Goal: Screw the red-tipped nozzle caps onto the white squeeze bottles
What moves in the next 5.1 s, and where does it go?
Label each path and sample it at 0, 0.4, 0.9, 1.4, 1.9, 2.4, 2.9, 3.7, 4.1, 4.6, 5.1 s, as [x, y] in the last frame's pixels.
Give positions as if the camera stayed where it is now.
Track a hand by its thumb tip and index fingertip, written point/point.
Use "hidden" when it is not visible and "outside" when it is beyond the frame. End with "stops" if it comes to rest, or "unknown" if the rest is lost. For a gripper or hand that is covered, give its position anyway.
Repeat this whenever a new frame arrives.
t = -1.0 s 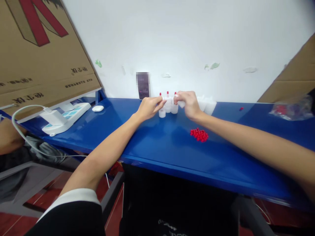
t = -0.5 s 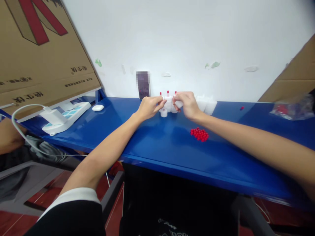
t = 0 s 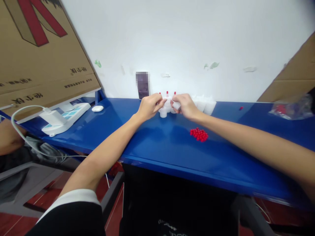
white squeeze bottle: [176, 106] [175, 109] [175, 109] [174, 106] [174, 105] [170, 103] [168, 101] [182, 115] [170, 103] [170, 102] [169, 105]
left hand: [166, 100]/[160, 106] [171, 103]/[164, 107] [169, 99]/[168, 109] [174, 96]/[166, 110] [173, 93]/[168, 109] [167, 90]/[172, 98] [161, 88]/[166, 97] [165, 99]/[164, 106] [160, 88]/[158, 102] [167, 92]/[163, 106] [169, 92]/[163, 105]
right hand: [172, 98]/[174, 107] [171, 104]/[171, 109] [170, 103]/[171, 107] [167, 111]/[167, 102] [174, 99]/[177, 98] [162, 99]/[164, 96] [166, 111]/[162, 96] [182, 123]/[180, 119] [174, 110]/[165, 102] [167, 110]/[164, 101] [167, 109]/[163, 103]

